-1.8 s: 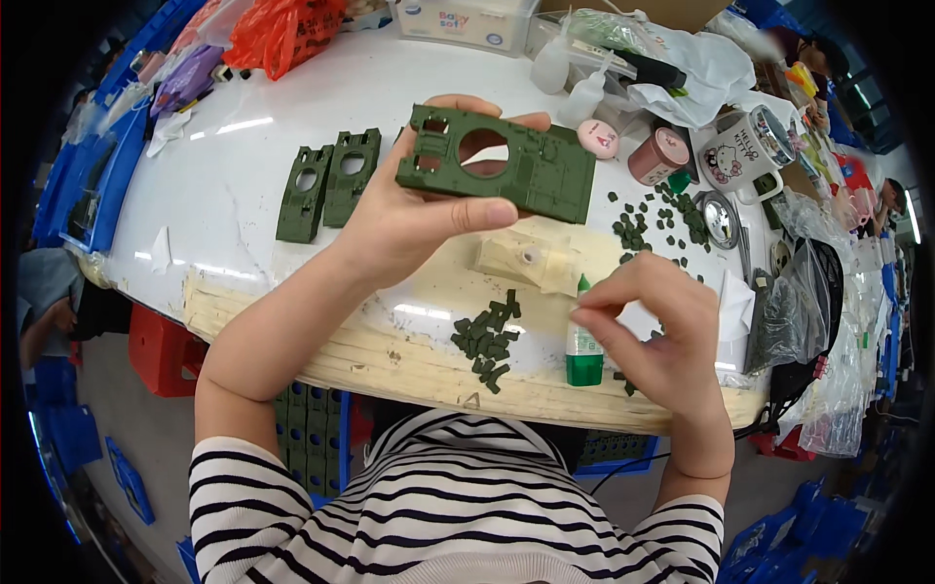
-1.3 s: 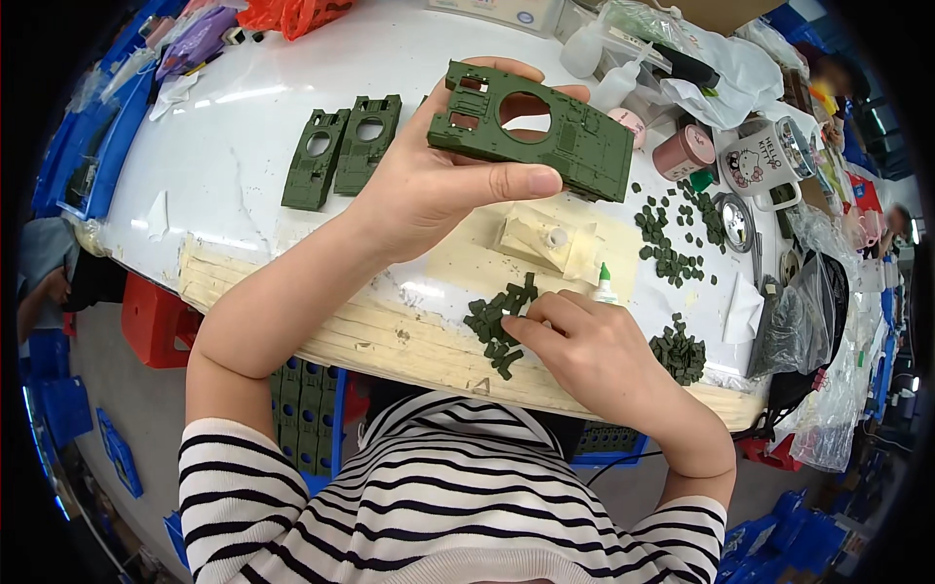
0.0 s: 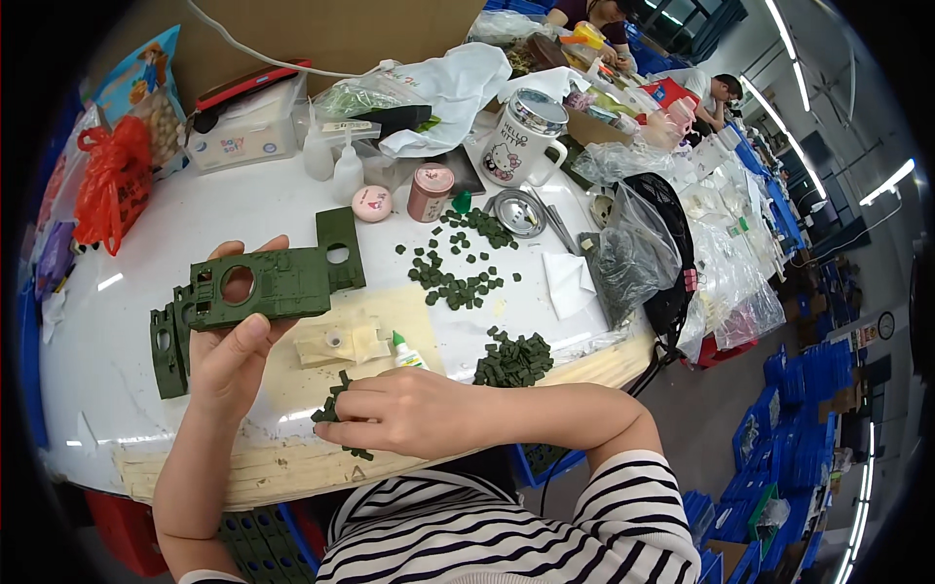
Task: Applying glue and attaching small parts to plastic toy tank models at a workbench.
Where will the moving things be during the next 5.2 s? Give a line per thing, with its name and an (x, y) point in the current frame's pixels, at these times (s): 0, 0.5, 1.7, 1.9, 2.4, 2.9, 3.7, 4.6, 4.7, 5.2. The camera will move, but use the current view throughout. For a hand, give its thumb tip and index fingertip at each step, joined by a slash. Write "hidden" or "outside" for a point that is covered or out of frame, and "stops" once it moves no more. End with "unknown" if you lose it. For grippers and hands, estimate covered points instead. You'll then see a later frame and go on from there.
green plastic toy tank hull: (260, 286) (298, 312) (347, 358) (356, 360) (353, 362) (352, 361) (362, 382) (349, 395) stops
small green plastic part: hidden (376, 251) (373, 297) (362, 318) (342, 342) (340, 341) (340, 336) hidden hidden hidden
left hand: (262, 320)/(239, 239) (290, 340)/(295, 243) (344, 383)/(357, 293) (352, 392)/(363, 305) (370, 400)/(371, 314) (371, 401)/(363, 301) (348, 411)/(384, 347) (331, 394)/(386, 386) (335, 396)/(387, 385) (337, 403)/(391, 379)
right hand: (364, 434)/(333, 423) (396, 265)/(381, 247) (380, 297)/(380, 297) (373, 324)/(373, 318) (358, 352)/(362, 339) (356, 348)/(361, 337) (376, 369)/(378, 314) (392, 369)/(344, 317) (388, 363)/(347, 317) (386, 365)/(349, 322)

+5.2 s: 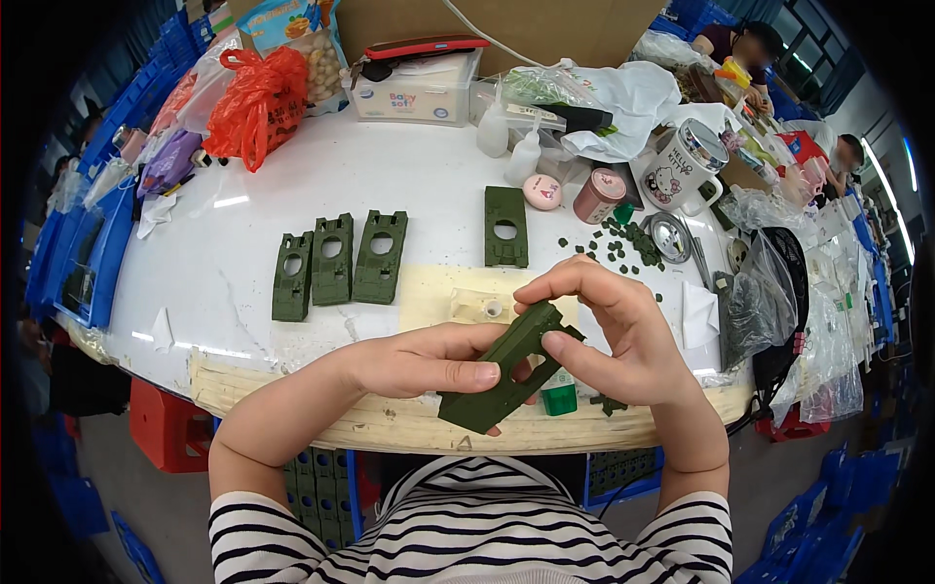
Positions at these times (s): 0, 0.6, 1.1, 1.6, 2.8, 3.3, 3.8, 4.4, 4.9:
green plastic toy tank hull: (508, 366) (495, 274) (452, 272) (465, 272) (461, 252) (466, 260) (466, 260) (467, 262) (459, 252)
small green plastic part: hidden hidden hidden (628, 346) (542, 291) (525, 307) (522, 308) (520, 309) (513, 296)
left hand: (497, 370)/(539, 361) (497, 338)/(504, 250) (474, 311)/(483, 221) (482, 305)/(490, 228) (478, 280)/(483, 216) (483, 291)/(490, 224) (483, 293)/(488, 224) (487, 298)/(493, 223) (476, 284)/(487, 213)
right hand: (551, 347)/(529, 297) (547, 337)/(567, 236) (636, 336)/(647, 331) (641, 349)/(646, 346) (553, 303)/(556, 290) (536, 317)/(541, 307) (534, 315)/(540, 306) (534, 314)/(545, 307) (530, 334)/(532, 297)

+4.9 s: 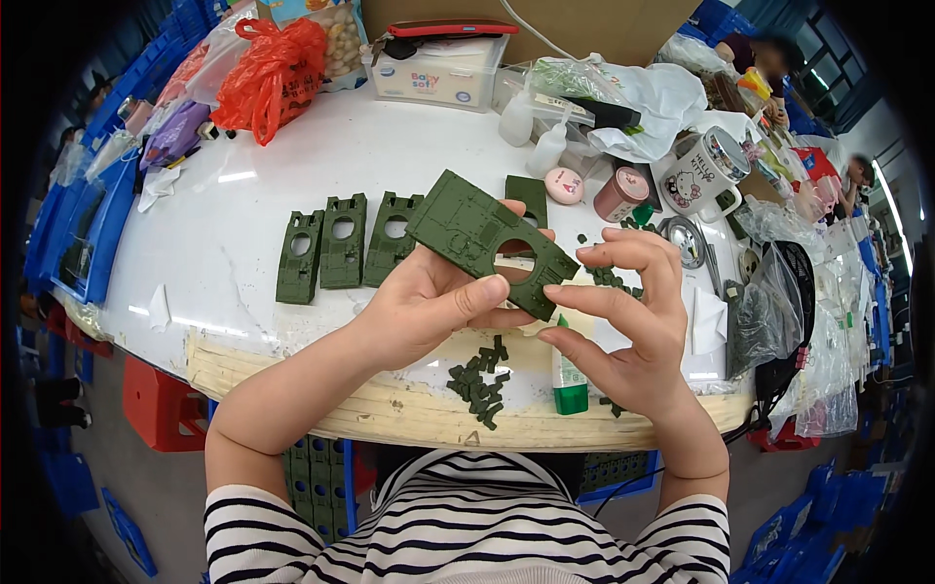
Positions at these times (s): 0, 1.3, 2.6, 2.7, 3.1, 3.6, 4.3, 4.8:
green plastic toy tank hull: (488, 242) (503, 254) (533, 292) (532, 296) (529, 291) (218, 258) (238, 261) (232, 264)
small green plastic part: (541, 292) (523, 318) hidden hidden hidden hidden hidden hidden
left hand: (506, 277)/(518, 204) (496, 264)/(536, 229) (518, 308)/(553, 276) (517, 309)/(553, 295) (512, 301)/(548, 288) (213, 256)/(225, 245) (230, 264)/(223, 259) (311, 287)/(280, 224)
right hand: (553, 332)/(561, 295) (570, 326)/(572, 298) (542, 370)/(548, 351) (557, 371)/(569, 348) (612, 290)/(626, 292) (621, 293)/(633, 298) (609, 296)/(622, 302) (618, 293)/(631, 299)

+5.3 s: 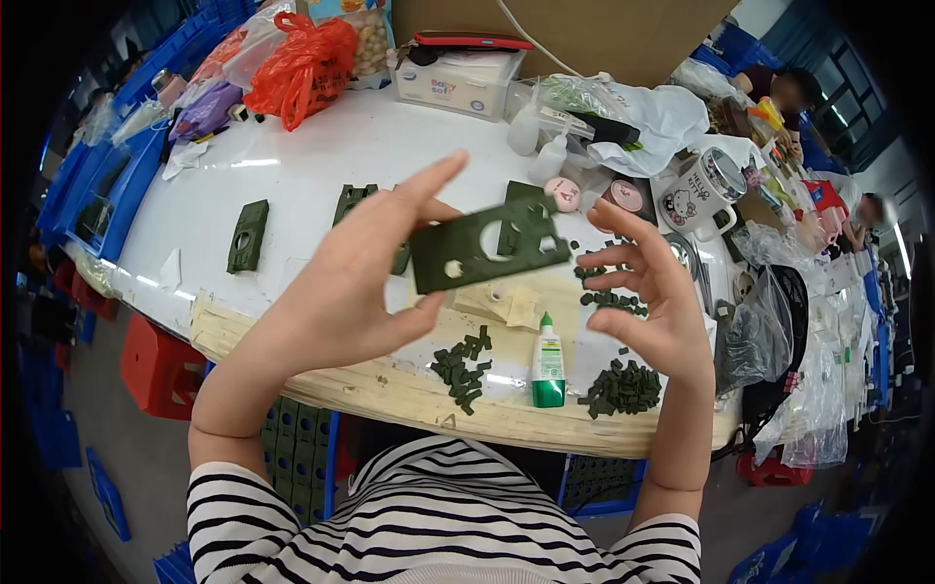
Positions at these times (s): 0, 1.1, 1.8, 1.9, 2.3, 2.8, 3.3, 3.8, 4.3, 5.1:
green plastic toy tank hull: (488, 245) (502, 249) (485, 244) (484, 247) (488, 255) (488, 252) (498, 275) (502, 291) (503, 296) (502, 303)
small green plastic hatch: hidden (616, 269) (597, 253) (591, 253) (577, 273) (577, 273) (584, 270) (570, 281) (562, 286) (552, 288)
left hand: (424, 288)/(458, 157) (461, 215)/(513, 224) (494, 281)/(504, 213) (494, 287)/(501, 218) (501, 297)/(498, 225) (501, 295)/(494, 222) (508, 321)/(509, 246) (515, 332)/(518, 259) (516, 335)/(519, 264) (515, 337)/(521, 269)
right hand: (594, 305)/(611, 215) (625, 274)/(626, 266) (608, 262)/(604, 252) (602, 265)/(598, 253) (585, 279)/(581, 258) (586, 279)/(576, 260) (591, 277)/(583, 258) (577, 284)/(572, 269) (571, 294)/(568, 279) (556, 299)/(555, 292)

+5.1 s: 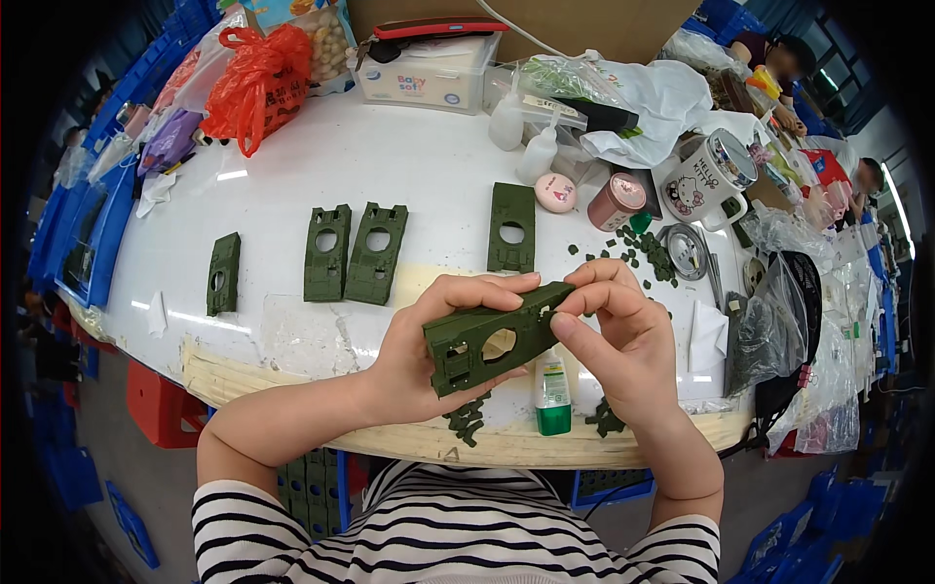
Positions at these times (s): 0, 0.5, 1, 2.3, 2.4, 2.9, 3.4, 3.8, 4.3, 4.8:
green plastic toy tank hull: (497, 339) (497, 340) (497, 341) (492, 301) (466, 268) (444, 234) (452, 229) (448, 232) (452, 236) (502, 319)
small green plastic part: hidden hidden hidden hidden hidden hidden hidden hidden (536, 361) (589, 308)
left hand: (514, 373)/(514, 302) (514, 375)/(516, 303) (517, 376)/(516, 307) (497, 365)/(502, 250) (482, 322)/(487, 205) (452, 260)/(464, 176) (447, 250)/(461, 167) (451, 255)/(467, 176) (455, 270)/(461, 177) (499, 356)/(520, 256)
right hand: (557, 329)/(556, 319) (556, 328)/(555, 318) (554, 327)/(559, 317) (564, 335)/(584, 289) (565, 331)/(585, 298) (507, 412)/(499, 404) (493, 409)/(494, 396) (490, 409)/(494, 397) (543, 375)/(532, 348) (595, 319)/(589, 308)

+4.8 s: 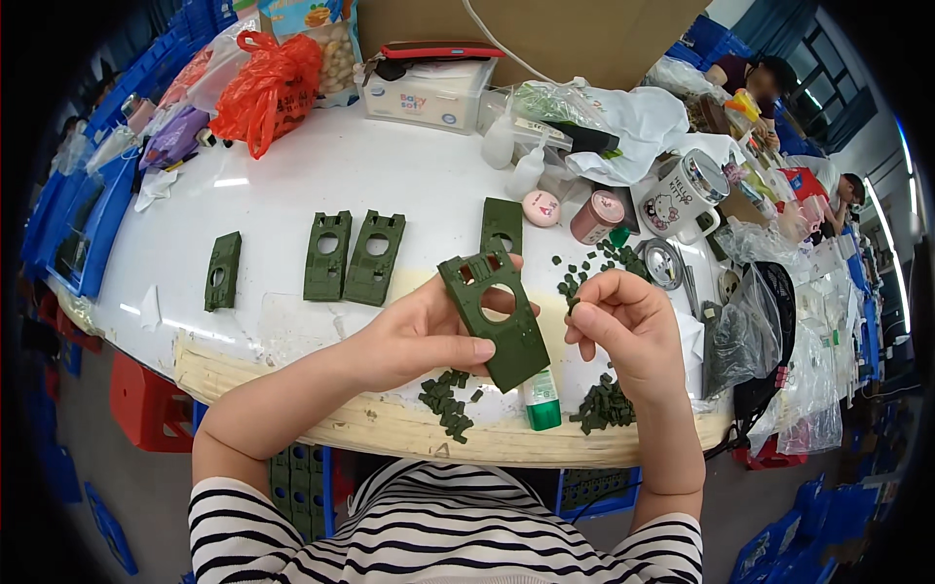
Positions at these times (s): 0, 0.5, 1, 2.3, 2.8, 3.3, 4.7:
green plastic toy tank hull: (494, 315) (519, 361) (518, 359) (517, 359) (521, 384) (518, 398) (465, 297)
small green plastic part: (573, 305) (532, 338) (516, 337) (515, 340) (516, 337) hidden hidden
left hand: (492, 347)/(510, 261) (517, 397)/(535, 311) (520, 398)/(538, 310) (515, 398)/(537, 304) (497, 417)/(549, 353) (498, 427)/(545, 387) (486, 341)/(498, 253)
right hand: (578, 314)/(573, 306) (536, 349)/(542, 342) (526, 347)/(531, 340) (522, 350)/(535, 342) (565, 371)/(581, 312) (547, 380)/(535, 322) (606, 345)/(619, 313)

